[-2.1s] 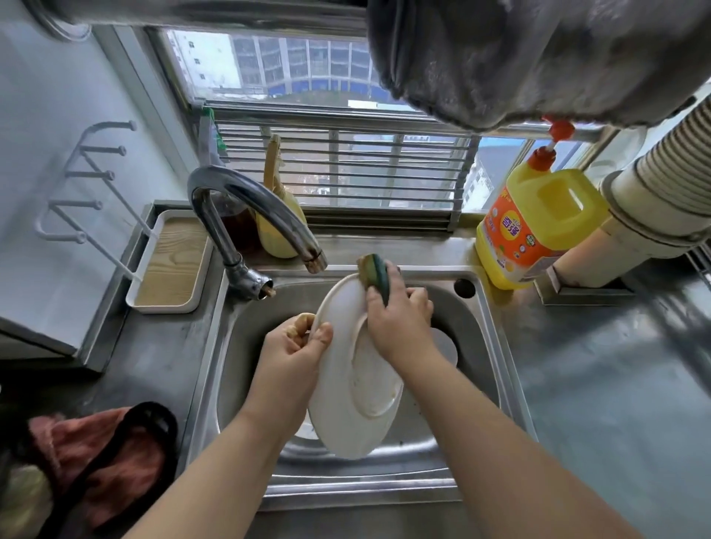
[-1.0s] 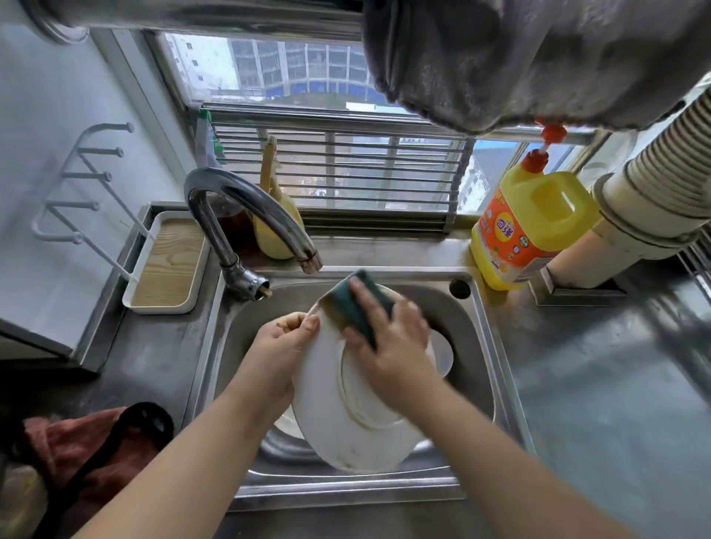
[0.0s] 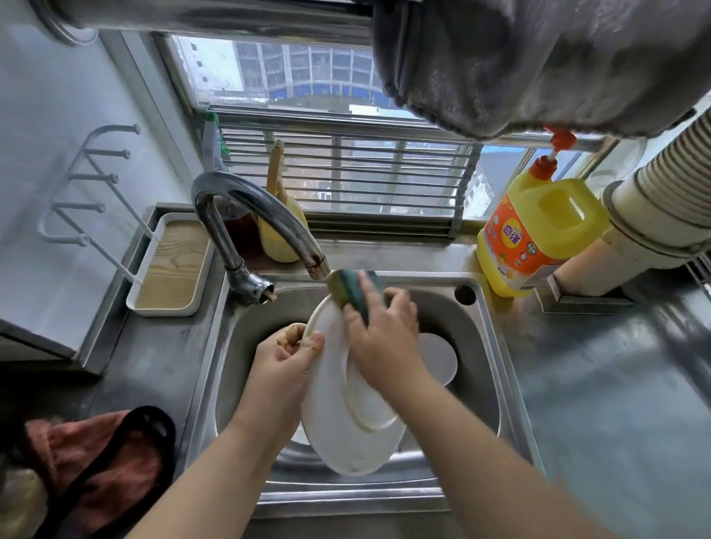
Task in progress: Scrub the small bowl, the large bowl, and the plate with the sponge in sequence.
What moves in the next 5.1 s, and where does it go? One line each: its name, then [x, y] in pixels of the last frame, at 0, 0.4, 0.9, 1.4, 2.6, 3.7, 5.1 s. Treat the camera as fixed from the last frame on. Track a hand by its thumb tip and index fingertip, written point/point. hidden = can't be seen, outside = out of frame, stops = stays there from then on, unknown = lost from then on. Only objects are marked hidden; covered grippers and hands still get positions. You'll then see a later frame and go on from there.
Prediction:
white plate: [351, 387] [343, 353] [369, 373] [363, 369] [344, 364] [362, 366] [356, 358]
green and yellow sponge: [355, 291] [414, 340] [406, 280] [351, 298] [405, 350] [384, 283] [391, 279]
left hand: [324, 332]/[335, 336] [304, 321]/[310, 328] [320, 312]/[334, 318] [331, 313]/[344, 320] [316, 343]/[322, 351] [320, 320]/[330, 331] [313, 305]/[326, 301]
right hand: [345, 302]/[360, 265] [405, 326]/[407, 322] [405, 283]/[411, 250] [343, 314]/[353, 266] [398, 340]/[400, 329] [381, 291]/[404, 261] [392, 288]/[394, 252]

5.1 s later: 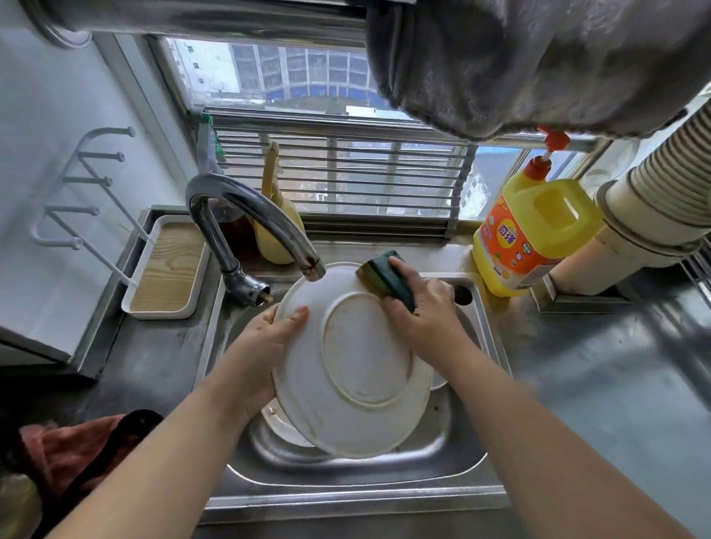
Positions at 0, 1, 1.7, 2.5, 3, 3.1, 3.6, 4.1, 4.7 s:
white plate: [352, 360] [345, 383] [354, 387] [346, 379] [342, 357] [349, 349] [358, 366] [355, 376] [345, 374]
green and yellow sponge: [387, 280] [388, 301] [377, 289] [340, 313] [398, 358] [409, 326] [336, 308] [374, 289] [345, 300]
left hand: [309, 307]/[322, 302] [316, 335]/[325, 349] [314, 313]/[327, 324] [325, 331]/[337, 338] [313, 334]/[321, 347] [319, 346]/[326, 343] [316, 305]/[338, 318] [323, 332]/[335, 342] [315, 331]/[326, 340]
right hand: [388, 289]/[390, 253] [389, 311]/[392, 289] [377, 302]/[378, 257] [331, 324]/[349, 278] [390, 352]/[391, 340] [401, 327]/[408, 308] [327, 329]/[332, 277] [374, 294]/[388, 266] [341, 312]/[352, 272]

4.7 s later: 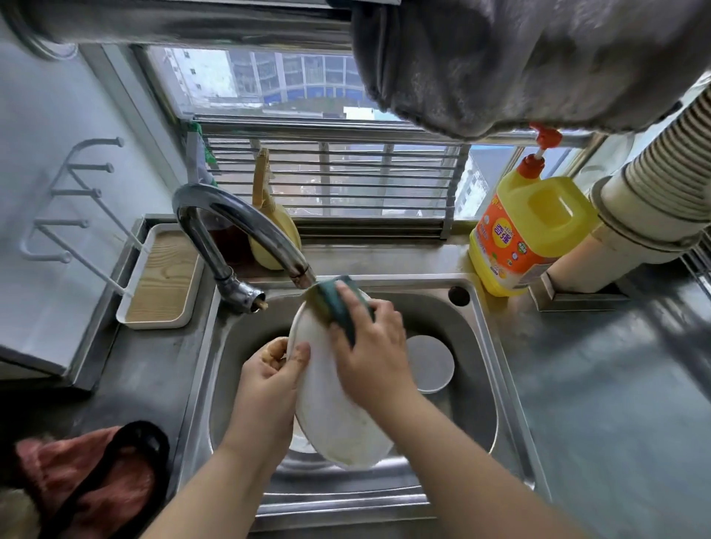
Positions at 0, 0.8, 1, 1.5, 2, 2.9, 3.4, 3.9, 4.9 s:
white plate: [339, 381] [360, 381] [359, 385] [348, 379] [334, 364] [352, 385] [317, 384] [362, 397] [320, 380]
green and yellow sponge: [338, 306] [363, 289] [353, 300] [351, 301] [405, 354] [327, 343] [413, 356] [436, 364] [426, 375]
left hand: [308, 339]/[319, 348] [317, 317]/[334, 324] [322, 333]/[336, 337] [323, 335]/[333, 335] [298, 335]/[303, 342] [291, 337]/[305, 344] [243, 367]/[255, 363] [317, 405]/[321, 386] [298, 462]/[316, 437]
right hand: [334, 318]/[345, 277] [361, 299]/[361, 257] [352, 314]/[358, 269] [343, 312]/[358, 269] [398, 350]/[402, 328] [323, 371]/[329, 309] [403, 361]/[397, 369] [415, 375]/[416, 367] [400, 392]/[415, 378]

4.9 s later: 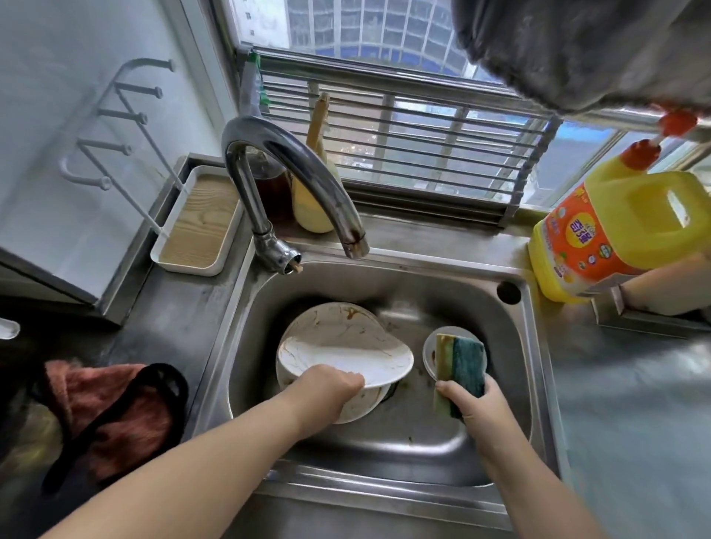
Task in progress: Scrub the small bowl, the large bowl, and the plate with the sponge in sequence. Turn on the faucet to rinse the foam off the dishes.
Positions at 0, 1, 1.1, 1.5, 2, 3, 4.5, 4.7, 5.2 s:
green and yellow sponge: [460, 372] [423, 378] [419, 378] [381, 352] [372, 357] [388, 354] [483, 392] [483, 394] [475, 391]
left hand: [312, 433]/[335, 413] [339, 415]/[360, 378] [351, 414]/[359, 367] [289, 307]/[286, 312] [299, 267]/[299, 276] [302, 266]/[299, 273] [437, 370]/[424, 373] [429, 361]/[417, 360] [424, 363]/[420, 371]
right hand: [430, 384]/[446, 372] [408, 383]/[426, 371] [403, 383]/[423, 372] [366, 353]/[388, 342] [356, 360]/[376, 350] [373, 355]/[392, 345] [468, 375]/[472, 385] [477, 379]/[482, 387] [470, 371]/[475, 378]

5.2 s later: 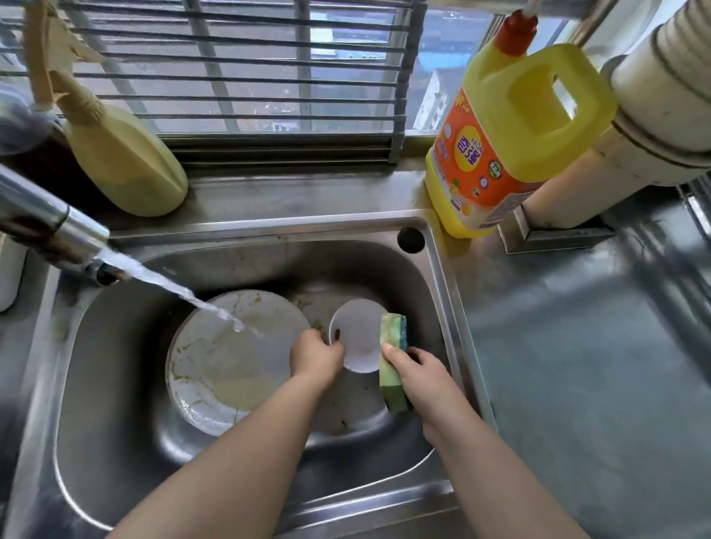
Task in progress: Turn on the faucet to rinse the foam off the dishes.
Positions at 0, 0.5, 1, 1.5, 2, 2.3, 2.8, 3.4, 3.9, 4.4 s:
green and yellow sponge: [393, 359] [328, 358] [240, 369] [235, 330] [247, 354] [240, 367] [248, 353] [258, 355] [264, 369] [271, 359]
small white bowl: [361, 335] [276, 358] [223, 354] [212, 321] [212, 351] [217, 348] [222, 338] [234, 337] [237, 354] [249, 342]
left hand: [338, 340]/[336, 349] [257, 386]/[249, 358] [195, 367]/[202, 302] [185, 346]/[203, 287] [188, 372]/[210, 303] [203, 369]/[215, 313] [205, 371]/[214, 314] [222, 365]/[230, 312] [213, 377]/[233, 313] [218, 371]/[239, 293]
right hand: [382, 341]/[394, 342] [314, 361]/[331, 325] [246, 410]/[225, 379] [228, 361]/[211, 329] [263, 385]/[234, 357] [243, 398]/[230, 371] [255, 392]/[244, 365] [266, 387]/[249, 354] [281, 387]/[253, 359] [294, 360]/[271, 338]

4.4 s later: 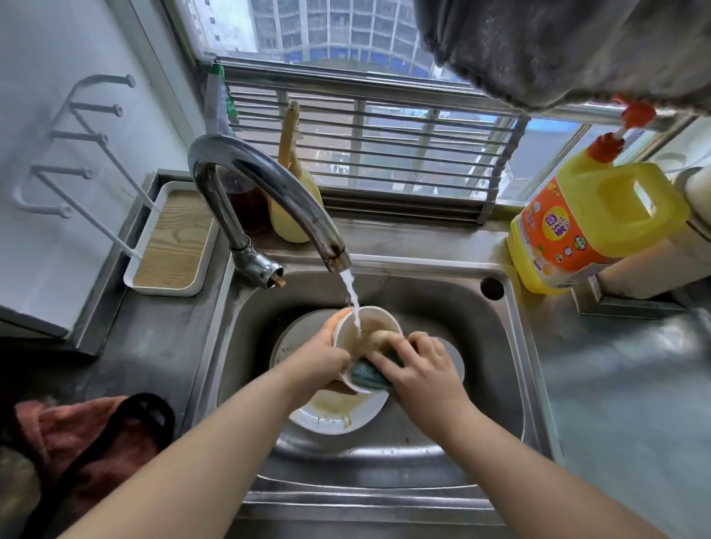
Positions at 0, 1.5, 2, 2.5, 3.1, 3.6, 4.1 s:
green and yellow sponge: [373, 367] [362, 376] [424, 365] [380, 313] [373, 318] [363, 335] [391, 364]
small white bowl: [367, 348] [342, 369] [366, 389] [344, 346] [349, 355] [344, 352] [356, 346]
left hand: [340, 366]/[359, 310] [325, 368]/[338, 347] [343, 401]/[354, 371] [335, 334]/[347, 338] [347, 347]/[357, 352] [352, 347]/[362, 352] [337, 334]/[349, 342]
right hand: [391, 371]/[376, 349] [359, 416]/[347, 393] [391, 375]/[383, 375] [372, 321]/[377, 285] [370, 314]/[376, 300] [355, 340]/[364, 313] [373, 372]/[389, 340]

